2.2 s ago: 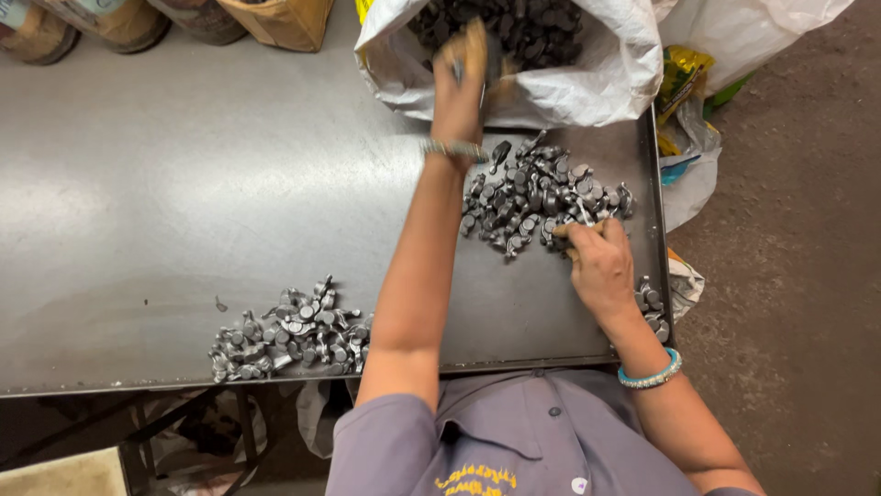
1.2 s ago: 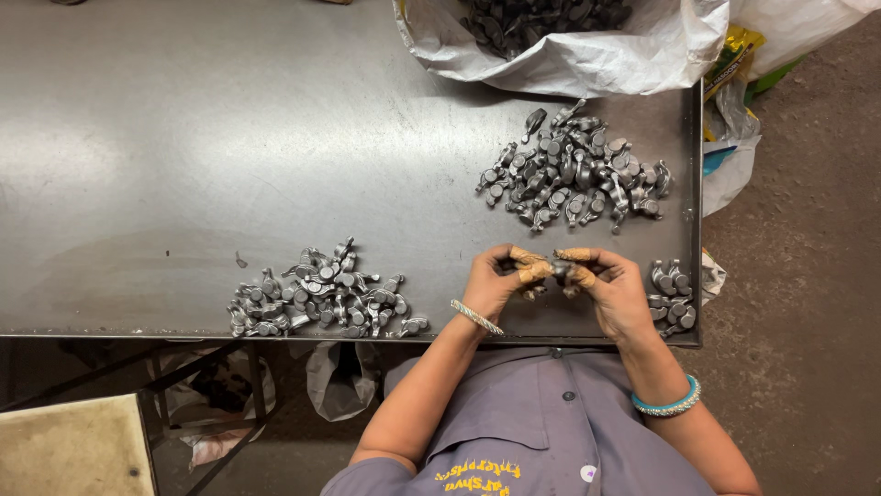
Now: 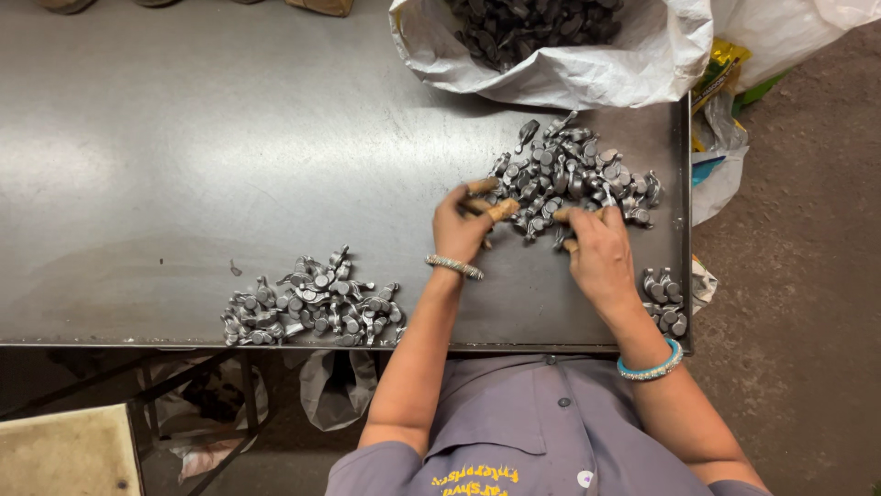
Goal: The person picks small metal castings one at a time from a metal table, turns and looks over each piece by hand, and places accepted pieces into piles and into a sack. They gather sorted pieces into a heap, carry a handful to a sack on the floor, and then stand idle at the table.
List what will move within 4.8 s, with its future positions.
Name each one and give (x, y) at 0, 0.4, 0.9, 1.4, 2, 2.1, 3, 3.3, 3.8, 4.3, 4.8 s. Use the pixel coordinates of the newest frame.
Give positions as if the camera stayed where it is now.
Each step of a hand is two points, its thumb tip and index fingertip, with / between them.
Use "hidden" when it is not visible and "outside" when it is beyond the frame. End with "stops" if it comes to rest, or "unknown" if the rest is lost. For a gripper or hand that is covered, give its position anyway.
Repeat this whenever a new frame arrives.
small metal casting: (563, 237) (569, 274) (564, 277) (560, 279) hidden hidden hidden hidden hidden hidden hidden
handful of metal castings: hidden (491, 212) (512, 246) (516, 279) (471, 274) (472, 275) (464, 246) (476, 253) (500, 263) (474, 271) (428, 257)
small metal casting: hidden hidden hidden hidden hidden hidden (529, 248) (559, 276) (573, 264) hidden hidden
left hand: (507, 210)/(489, 184) (514, 225)/(493, 186) (531, 260)/(515, 230) (542, 273)/(543, 263) (473, 237)/(489, 242) (478, 241)/(492, 243) (490, 240)/(484, 216) (496, 251)/(480, 234) (522, 251)/(529, 246) (459, 224)/(497, 239) (389, 218)/(439, 221)
right hand: (569, 243)/(560, 216) (576, 274)/(584, 259) (580, 284)/(571, 264) (568, 291)/(578, 258) (557, 245)/(560, 221) (561, 251)/(568, 231) (534, 260)/(530, 229) (558, 287)/(562, 264) (582, 269)/(570, 267) (544, 251)/(549, 230) (490, 270)/(493, 251)

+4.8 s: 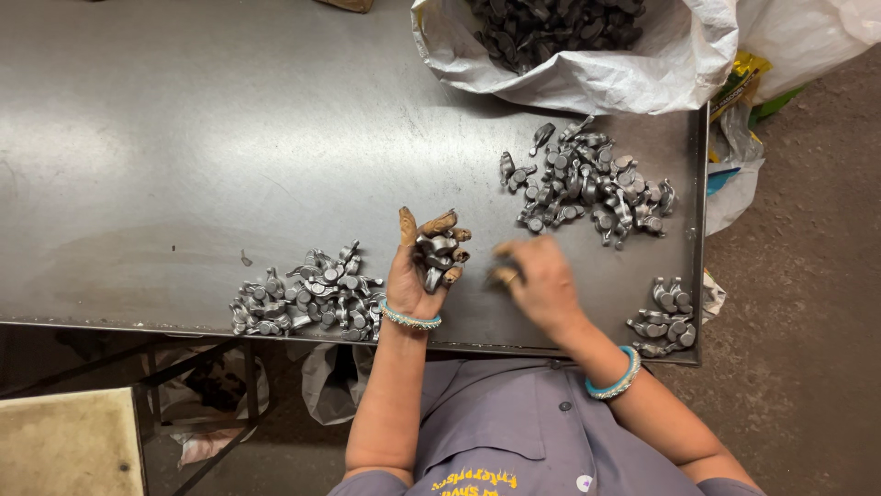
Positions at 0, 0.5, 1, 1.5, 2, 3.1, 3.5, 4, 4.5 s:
handful of metal castings: (436, 256) (461, 262) (467, 262) (505, 278) (543, 202) hidden hidden hidden hidden
small metal casting: hidden (535, 260) (541, 269) (580, 255) (566, 224) hidden hidden hidden hidden
handful of metal castings: hidden hidden hidden hidden hidden (497, 200) (517, 244) (490, 258) (515, 258)
left hand: (400, 215)/(449, 221) (427, 216)/(477, 227) (434, 216)/(482, 232) (493, 238)/(531, 252) (544, 168)/(547, 166) (516, 234)/(512, 173) (536, 253)/(521, 230) (511, 249)/(517, 240) (517, 262)/(520, 245)
right hand: (498, 272)/(502, 253) (500, 288)/(495, 281) (533, 284)/(551, 257) (597, 260)/(584, 252) (578, 245)/(574, 220) (590, 272)/(592, 248) (585, 277)/(573, 256) (567, 272)/(570, 234) (594, 277)/(588, 261)

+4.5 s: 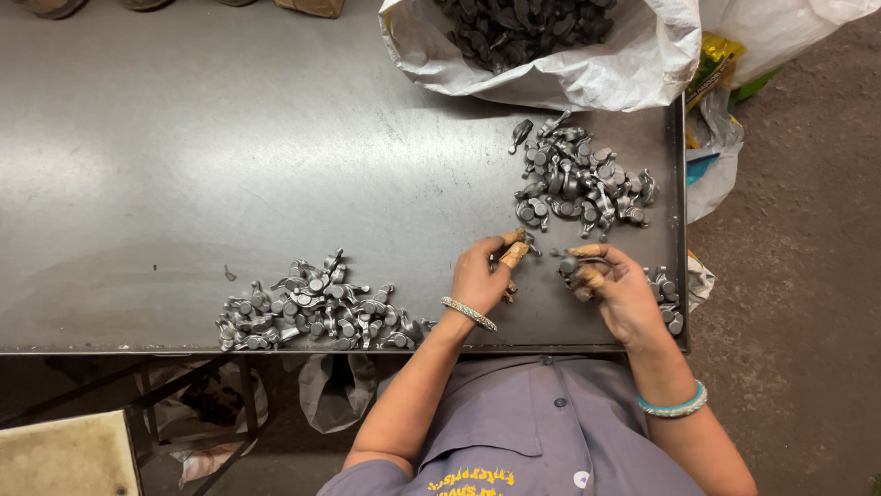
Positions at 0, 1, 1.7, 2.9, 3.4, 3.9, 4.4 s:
handful of metal castings: (504, 255) (493, 276) (497, 245) (497, 275) (492, 269) (523, 256) (539, 93)
small metal casting: hidden hidden hidden (545, 244) (576, 246) hidden hidden
left hand: (505, 259)/(508, 241) (499, 250)/(508, 243) (522, 242)/(518, 216) (499, 231)/(527, 240) (492, 228)/(520, 236) (538, 228)/(545, 221) (580, 91)/(551, 75)
right hand: (583, 270)/(576, 254) (558, 254)/(554, 231) (554, 270)/(559, 239) (549, 257)/(553, 231) (590, 247)/(579, 236) (559, 240)/(576, 212) (554, 202)/(555, 175)

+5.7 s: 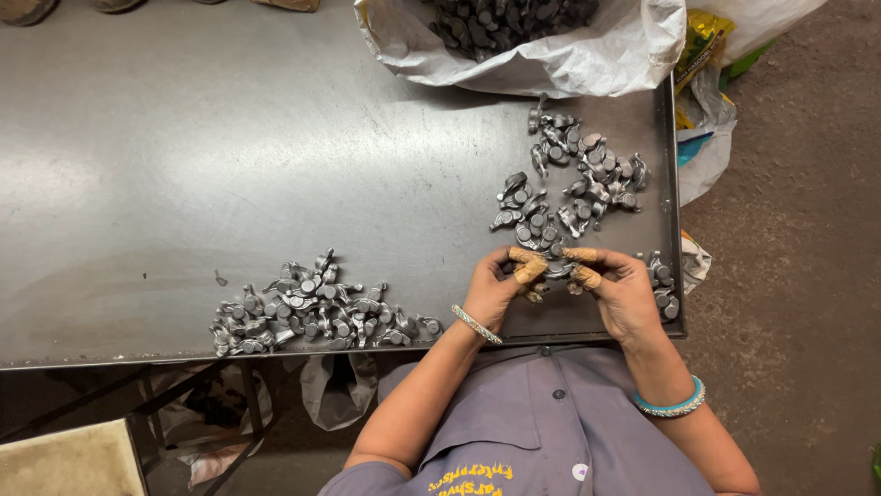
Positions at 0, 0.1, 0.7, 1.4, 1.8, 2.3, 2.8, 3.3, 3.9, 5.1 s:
small metal casting: hidden hidden (553, 270) (577, 260) hidden hidden hidden hidden hidden hidden
handful of metal castings: hidden hidden hidden (504, 253) (514, 281) (495, 268) (512, 272) (498, 270) (518, 279) (480, 247)
small metal casting: hidden hidden hidden hidden (548, 239) (558, 256) (557, 259) hidden hidden hidden
small metal casting: hidden hidden hidden hidden hidden (567, 223) (567, 223) (560, 225) (564, 255) hidden
left hand: (535, 268)/(536, 261) (533, 266)/(540, 266) (519, 255)/(514, 234) (520, 253)/(514, 238) (525, 254)/(531, 261) (516, 268)/(501, 244) (524, 252)/(532, 247) (529, 263)/(532, 253) (538, 265)/(543, 264) (503, 248)/(496, 231)
right hand: (578, 272)/(573, 253) (571, 279)/(568, 263) (547, 282)/(554, 259) (591, 256)/(570, 249) (556, 255)/(548, 228) (546, 273)/(567, 242) (572, 266)/(564, 251) (561, 230)/(557, 214) (580, 253)/(571, 238) (552, 270)/(564, 238)

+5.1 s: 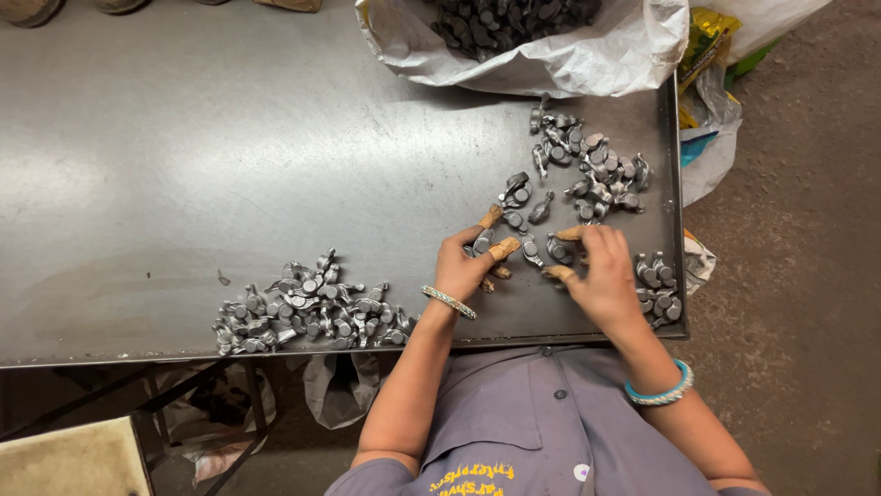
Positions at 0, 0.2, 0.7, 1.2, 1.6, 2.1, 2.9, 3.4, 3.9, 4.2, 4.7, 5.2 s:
handful of metal castings: (482, 247) (486, 247) (504, 256) (501, 275) (503, 276) (513, 269) (543, 41) hidden hidden hidden hidden hidden
small metal casting: (559, 249) (557, 248) (586, 248) hidden hidden hidden hidden hidden hidden hidden hidden hidden
small metal casting: (541, 208) (541, 208) (541, 208) (551, 209) (572, 244) (554, 262) hidden hidden hidden hidden hidden hidden
small metal casting: hidden hidden hidden hidden hidden hidden (528, 228) (546, 232) (571, 238) (578, 253) (547, 291) hidden
small metal casting: hidden hidden hidden hidden hidden hidden hidden (533, 247) (533, 247) (533, 247) (533, 247) (555, 241)
left hand: (505, 248)/(498, 231) (509, 252)/(497, 233) (527, 259)/(531, 241) (501, 241)/(524, 239) (503, 242)/(527, 242) (531, 265)/(541, 250) (560, 47)/(539, 5) (514, 237)/(510, 219) (517, 237)/(511, 226) (520, 243)/(512, 227) (496, 238)/(492, 221) (524, 247)/(519, 231)
right hand: (554, 270)/(566, 238) (558, 262)/(570, 238) (600, 247)/(583, 239) (549, 232)/(543, 206) (576, 251)/(586, 231) (570, 267)/(560, 251) (530, 230)/(524, 211) (557, 246)/(554, 215) (587, 242)/(585, 223) (586, 263)/(580, 232) (546, 307)/(545, 281) (576, 245)/(576, 225)

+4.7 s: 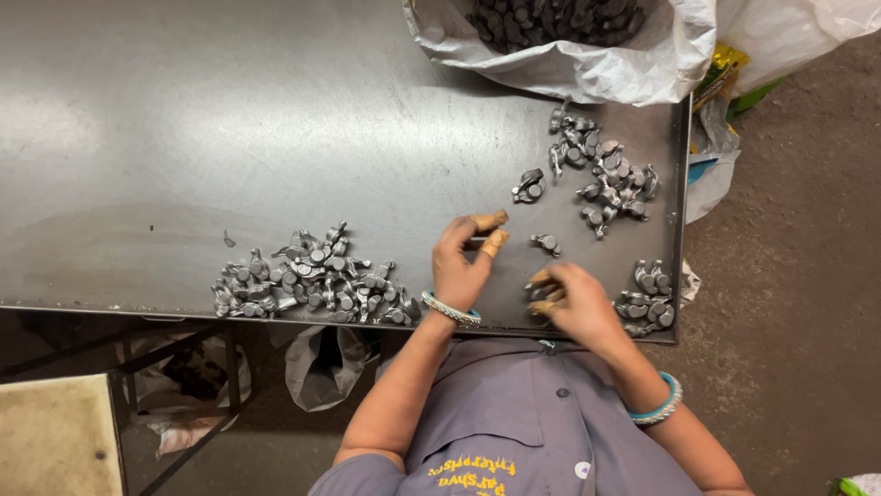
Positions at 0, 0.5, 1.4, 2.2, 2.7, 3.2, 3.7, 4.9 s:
small metal casting: (546, 244) (557, 243) (492, 230) hidden hidden hidden hidden hidden
small metal casting: (529, 186) (529, 186) (524, 193) (582, 247) (534, 249) (556, 253) (559, 261) hidden
handful of metal castings: hidden hidden hidden (509, 280) (485, 265) (518, 272) (524, 289) (514, 282)
left hand: (501, 233)/(499, 216) (527, 245)/(524, 229) (478, 217)/(492, 207) (521, 249)/(538, 250) (499, 239)/(506, 234) (545, 277)/(533, 263) (537, 268)/(546, 270) (524, 250)/(535, 258)
right hand: (539, 308)/(541, 283) (574, 250)/(577, 232) (533, 199)/(521, 170) (595, 257)/(586, 233) (527, 262)/(533, 235) (579, 256)/(572, 239) (580, 256)/(569, 251) (596, 235)/(614, 215)

